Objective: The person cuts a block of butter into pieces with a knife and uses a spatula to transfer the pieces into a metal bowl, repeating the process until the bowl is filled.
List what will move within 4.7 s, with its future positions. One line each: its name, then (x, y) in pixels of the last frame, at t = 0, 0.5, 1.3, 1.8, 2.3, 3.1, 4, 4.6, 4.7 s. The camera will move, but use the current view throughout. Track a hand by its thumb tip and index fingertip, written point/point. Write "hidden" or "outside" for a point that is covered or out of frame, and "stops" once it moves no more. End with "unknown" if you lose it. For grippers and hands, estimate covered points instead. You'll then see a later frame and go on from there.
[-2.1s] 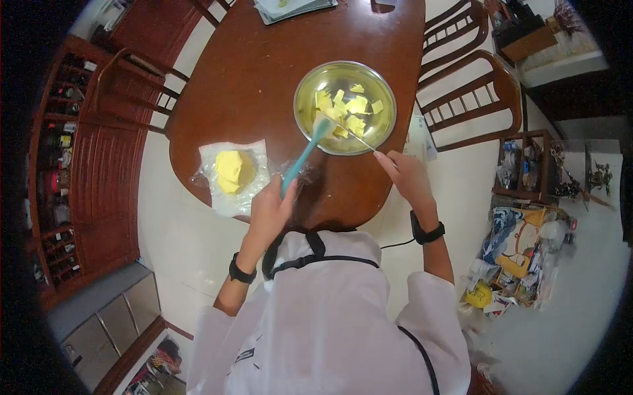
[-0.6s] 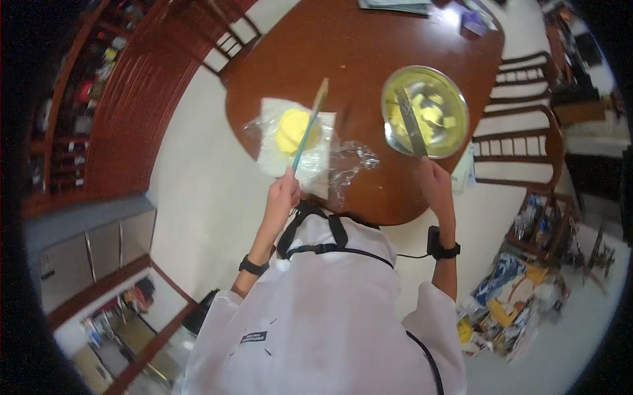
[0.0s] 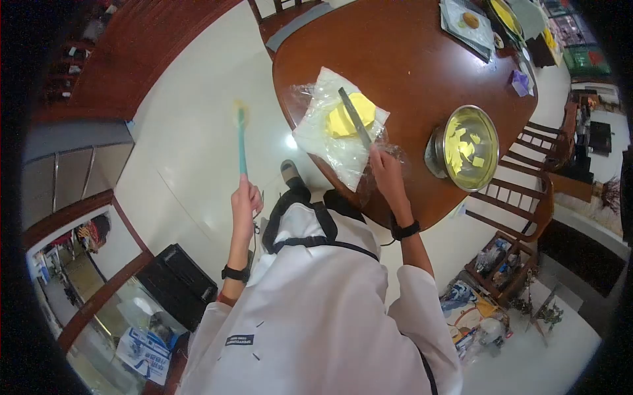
teal silicone spatula: (242, 148) (234, 142) (237, 133) (236, 137) (237, 142) (293, 145) (474, 210) (479, 215) (483, 218)
metal knife: (360, 128) (355, 125) (352, 126) (352, 126) (351, 124) (376, 140) (485, 196) (488, 197) (490, 199)
left hand: (242, 175)/(247, 199) (232, 167)/(237, 190) (231, 156)/(233, 180) (231, 160)/(232, 183) (231, 166)/(232, 188) (270, 177)/(260, 201) (446, 221)/(419, 237) (452, 227)/(426, 246) (458, 232)/(431, 251)
right hand: (373, 149)/(374, 163) (365, 144)/(367, 161) (353, 146)/(358, 161) (350, 143)/(356, 160) (352, 138)/(359, 156) (385, 156)/(375, 184) (482, 217)/(472, 222) (487, 218)/(478, 225) (488, 220)/(480, 226)

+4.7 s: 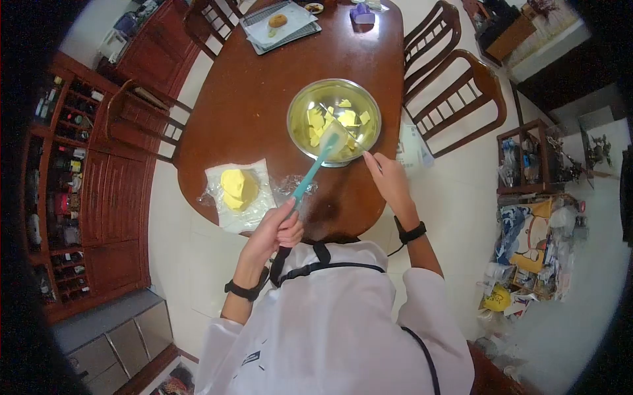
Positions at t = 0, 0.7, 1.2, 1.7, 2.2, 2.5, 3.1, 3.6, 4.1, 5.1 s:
teal silicone spatula: (313, 170) (295, 160) (300, 161) (279, 170) (195, 232) (187, 254) (179, 244) (183, 243) (185, 241) (210, 243)
metal knife: (354, 140) (363, 124) (351, 142) (364, 136) (258, 186) (237, 196) (239, 196) stops
left hand: (291, 198)/(278, 226) (296, 184)/(292, 202) (293, 194)/(284, 198) (278, 202)/(269, 212) (203, 254)/(216, 272) (194, 269)/(205, 283) (185, 261)/(192, 276) (188, 260)/(196, 275) (190, 258)/(197, 274) (210, 260)/(215, 277)
right hand: (368, 156)/(376, 165) (373, 148)/(373, 159) (365, 159)/(376, 167) (376, 144)/(372, 169) (279, 196)/(289, 212) (247, 206)/(261, 218) (247, 208)/(259, 222) (245, 207)/(260, 217) (244, 208)/(257, 211) (245, 205)/(264, 215)

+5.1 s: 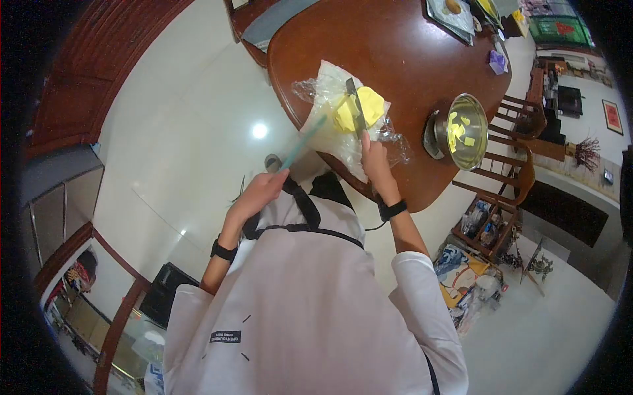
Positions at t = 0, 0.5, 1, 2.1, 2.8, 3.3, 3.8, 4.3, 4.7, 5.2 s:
teal silicone spatula: (299, 148) (295, 152) (409, 152) (476, 171) (454, 159) (456, 161) (412, 144) (295, 151) (289, 148) (294, 151)
metal knife: (360, 118) (362, 122) (437, 132) (476, 159) (467, 169) (477, 164) (459, 154) (376, 132) (372, 128) (370, 128)
small butter slice: hidden (351, 98) (437, 111) hidden hidden hidden hidden hidden hidden hidden
left hand: (286, 171)/(272, 194) (282, 174)/(270, 198) (372, 181)/(348, 206) (460, 177)/(447, 191) (445, 175)/(430, 176) (444, 180)/(431, 182) (395, 173)/(383, 202) (289, 185)/(291, 214) (284, 179)/(285, 207) (289, 179)/(289, 208)
right hand: (363, 133)/(363, 152) (371, 127)/(378, 152) (440, 153)/(429, 170) (474, 177)/(471, 187) (472, 190)/(469, 200) (480, 182)/(468, 191) (462, 174)/(451, 185) (394, 153)/(393, 162) (391, 146)/(392, 158) (386, 147)/(386, 153)

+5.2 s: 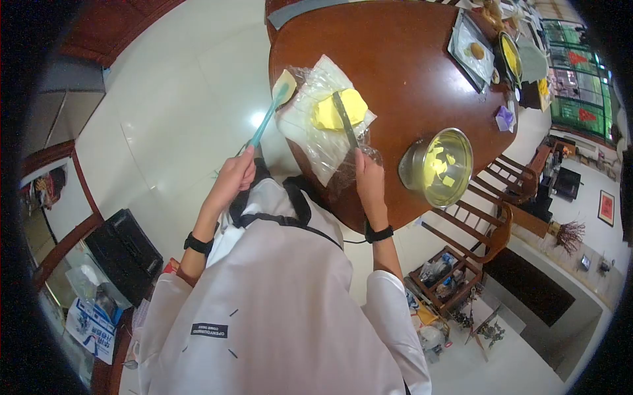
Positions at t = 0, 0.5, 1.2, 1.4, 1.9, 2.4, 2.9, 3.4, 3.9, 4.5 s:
teal silicone spatula: (265, 120) (267, 127) (265, 133) (269, 132) (331, 142) (427, 204) (433, 202) (430, 201) (427, 191) (423, 179)
metal knife: (349, 129) (346, 129) (340, 127) (337, 140) (415, 163) (450, 198) (446, 197) (443, 196) (448, 192) (445, 202)
small butter slice: hidden hidden hidden (332, 118) (418, 149) hidden hidden hidden hidden hidden
left hand: (250, 146)/(241, 174) (251, 153)/(242, 182) (249, 158)/(239, 185) (250, 160)/(239, 187) (294, 167)/(294, 173) (397, 208)/(390, 225) (411, 207)/(404, 222) (409, 206)/(401, 220) (413, 193)/(404, 207) (403, 190)/(402, 182)
right hand: (358, 152)/(357, 160) (353, 150)/(352, 162) (346, 145)/(347, 159) (347, 144)/(342, 169) (412, 188)/(401, 196) (442, 218)/(434, 221) (444, 214)/(434, 216) (441, 212)/(432, 215) (439, 210)/(442, 210) (442, 225)/(444, 223)

